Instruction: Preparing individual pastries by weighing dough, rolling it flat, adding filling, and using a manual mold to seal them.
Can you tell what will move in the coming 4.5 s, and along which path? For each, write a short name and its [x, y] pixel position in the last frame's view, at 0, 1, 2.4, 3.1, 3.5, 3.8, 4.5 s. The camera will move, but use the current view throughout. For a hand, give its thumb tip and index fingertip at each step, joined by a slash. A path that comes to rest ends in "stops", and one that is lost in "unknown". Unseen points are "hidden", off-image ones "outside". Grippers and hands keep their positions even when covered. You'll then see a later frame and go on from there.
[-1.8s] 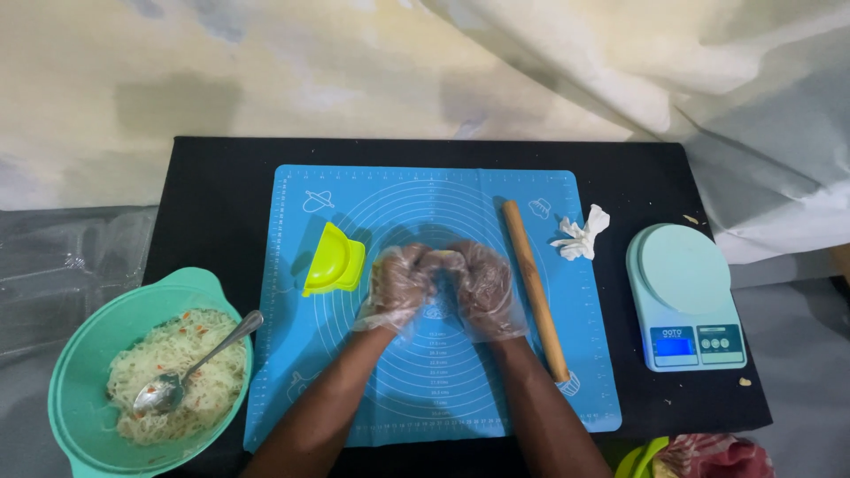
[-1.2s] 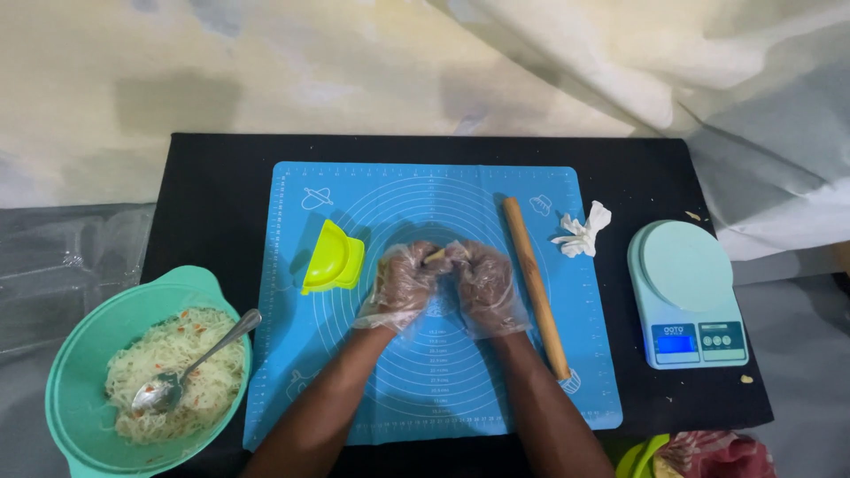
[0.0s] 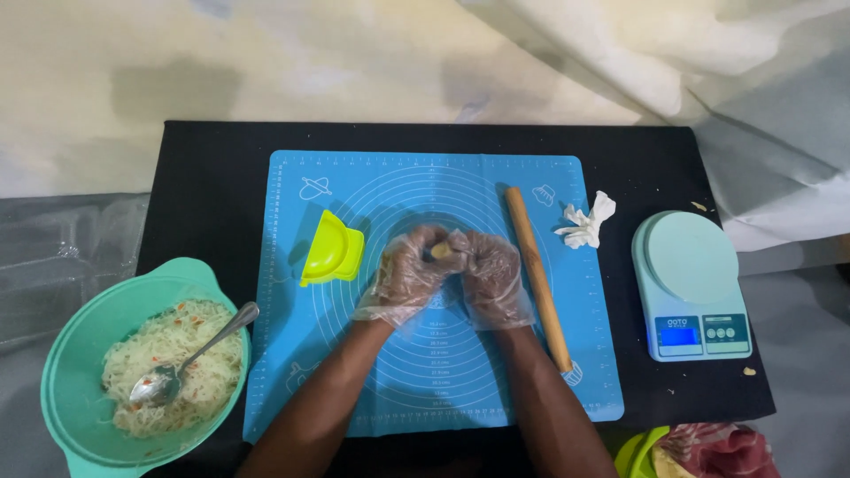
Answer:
small piece of pale yellow dough: [441, 250] [449, 249] [448, 246] [449, 249] [447, 242] [450, 233] [439, 242]
left hand: [461, 244]/[446, 240] [433, 239]/[433, 254] [427, 244]/[432, 248] [421, 255]/[420, 249] [436, 243]/[433, 248] [434, 244]/[434, 260] [431, 231]/[438, 231]
right hand: [447, 258]/[451, 256] [436, 258]/[439, 227] [434, 248]/[439, 252] [443, 256]/[446, 260] [452, 248]/[452, 258] [450, 235]/[453, 237] [434, 250]/[429, 238]

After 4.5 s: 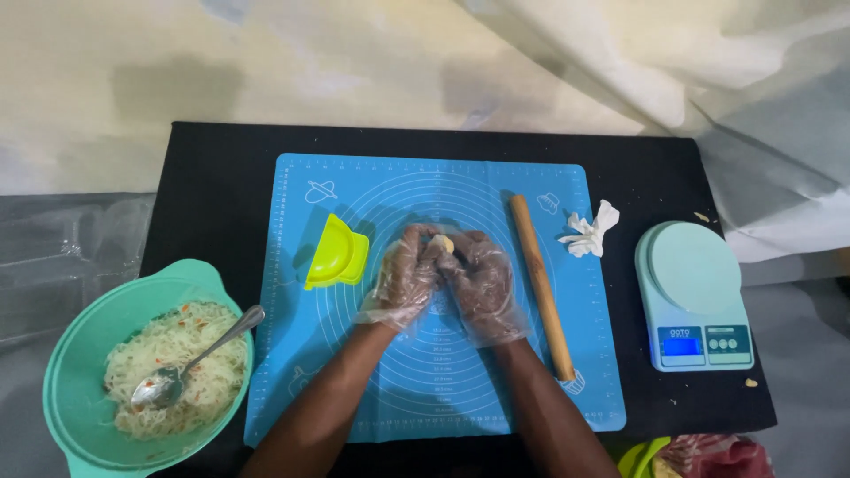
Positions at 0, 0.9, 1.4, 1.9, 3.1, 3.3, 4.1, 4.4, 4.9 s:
left hand: [434, 234]/[441, 233] [458, 247]/[446, 249] [457, 240]/[444, 258] [454, 245]/[436, 261] [471, 260]/[454, 236] [439, 246]/[435, 242] [424, 237]/[423, 252] [444, 245]/[437, 249] [422, 255]/[428, 249]
right hand: [437, 252]/[433, 240] [467, 259]/[452, 261] [462, 242]/[450, 233] [455, 241]/[446, 254] [466, 247]/[459, 260] [455, 248]/[454, 252] [429, 252]/[433, 252] [459, 256]/[451, 267] [428, 255]/[437, 248]

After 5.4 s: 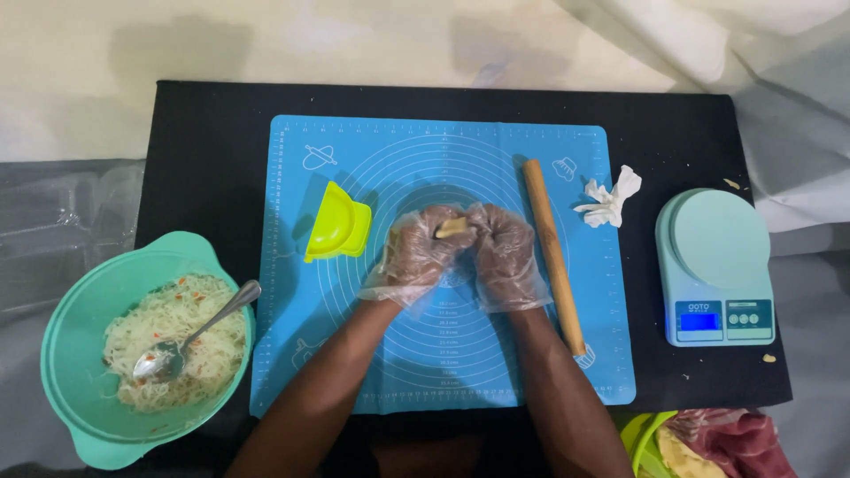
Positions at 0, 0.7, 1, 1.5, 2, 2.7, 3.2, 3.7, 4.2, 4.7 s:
left hand: [474, 228]/[462, 216] [479, 225]/[463, 223] [439, 210]/[437, 230] [469, 217]/[460, 216] [451, 217]/[440, 232] [445, 230]/[445, 236] [457, 214]/[447, 227] [477, 230]/[465, 230] [458, 215]/[449, 240] [467, 233]/[464, 223]
right hand: [478, 228]/[471, 242] [479, 229]/[473, 241] [442, 229]/[445, 226] [479, 226]/[471, 236] [458, 228]/[462, 234] [456, 226]/[446, 229] [462, 222]/[456, 208] [482, 222]/[476, 240] [474, 223]/[468, 241] [474, 214]/[478, 218]

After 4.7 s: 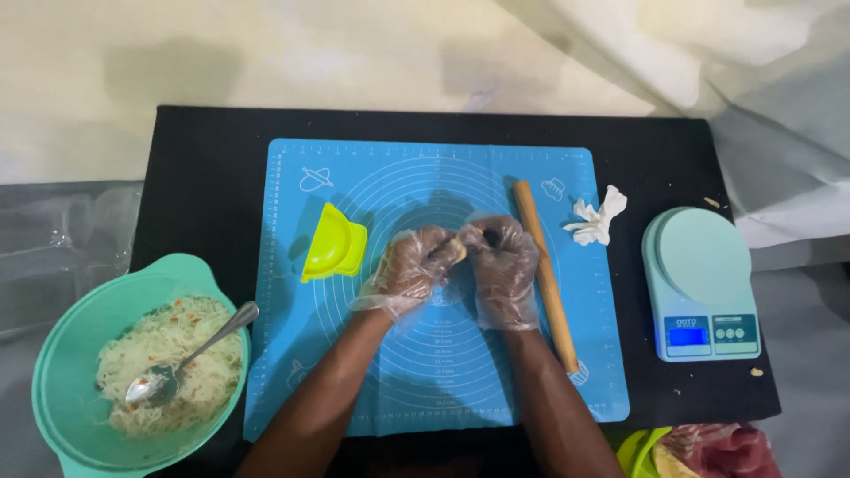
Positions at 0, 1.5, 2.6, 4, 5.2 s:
small piece of pale yellow dough: [454, 248] [455, 240] [443, 235] [455, 244] [446, 243]
left hand: [457, 248]/[454, 239] [453, 240]/[452, 238] [457, 224]/[445, 224] [455, 235]/[450, 239] [437, 225]/[440, 232]
right hand: [464, 230]/[468, 234] [457, 241]/[449, 251] [453, 239]/[448, 244] [474, 235]/[467, 246] [445, 269]/[448, 231]

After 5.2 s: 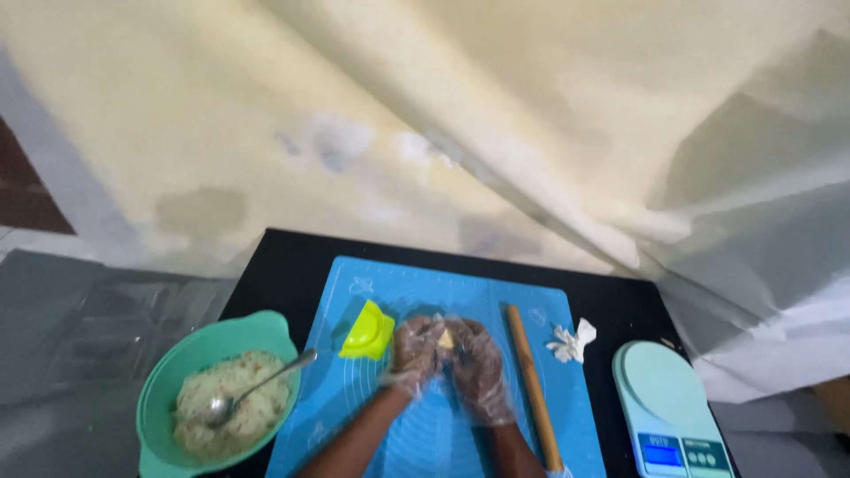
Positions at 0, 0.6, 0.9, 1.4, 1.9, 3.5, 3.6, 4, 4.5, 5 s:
small piece of pale yellow dough: [445, 340] [458, 344] [452, 343] [447, 317] [454, 321] [465, 328] [461, 330] [468, 330] [466, 339] [461, 333]
left hand: [440, 329]/[441, 335] [459, 338]/[448, 327] [450, 324]/[442, 328] [457, 325]/[450, 300] [461, 322]/[459, 302] [457, 402]/[455, 389] outside outside/[378, 476] [344, 460]/[318, 455] outside
right hand: [443, 355]/[447, 326] [471, 336]/[466, 350] [455, 337]/[459, 352] [465, 321]/[457, 330] [472, 317]/[472, 304] [461, 342]/[468, 322] [463, 344]/[465, 323] [471, 342]/[472, 323] [476, 349]/[471, 328] [467, 342]/[464, 322]

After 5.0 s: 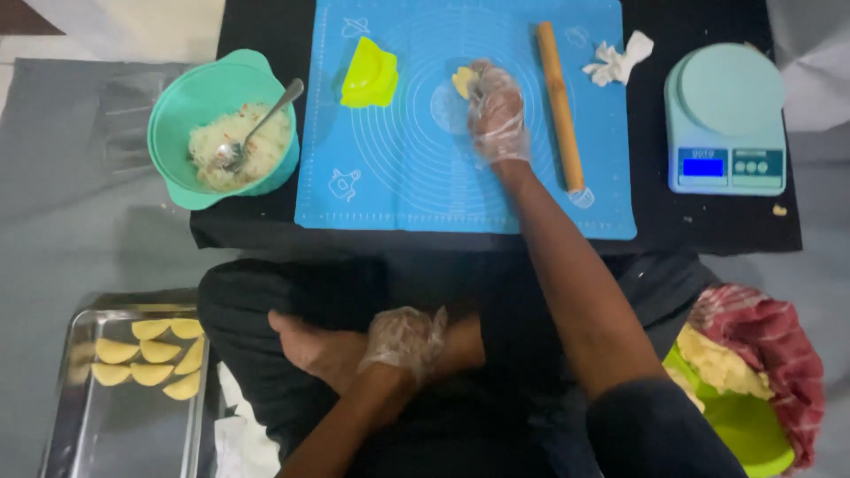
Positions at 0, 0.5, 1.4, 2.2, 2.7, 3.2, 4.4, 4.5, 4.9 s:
small piece of pale yellow dough: [465, 82] [470, 75] [447, 64] [453, 71] [455, 75] [457, 65] [455, 53] [451, 53] [449, 61]
left hand: [450, 314]/[426, 335] [430, 290]/[437, 275] [454, 72]/[450, 58] [444, 64]/[443, 61] [452, 69]/[445, 63] [444, 61]/[440, 63] [443, 61]/[443, 61] [441, 58]/[442, 64] [434, 61]/[435, 70]
right hand: [472, 93]/[469, 67] [477, 77]/[474, 66] [457, 59]/[457, 63] [473, 34]/[465, 68] [472, 64]/[463, 72] [437, 56]/[449, 49] [442, 45]/[445, 45] [441, 40]/[443, 38] [421, 68]/[445, 33]

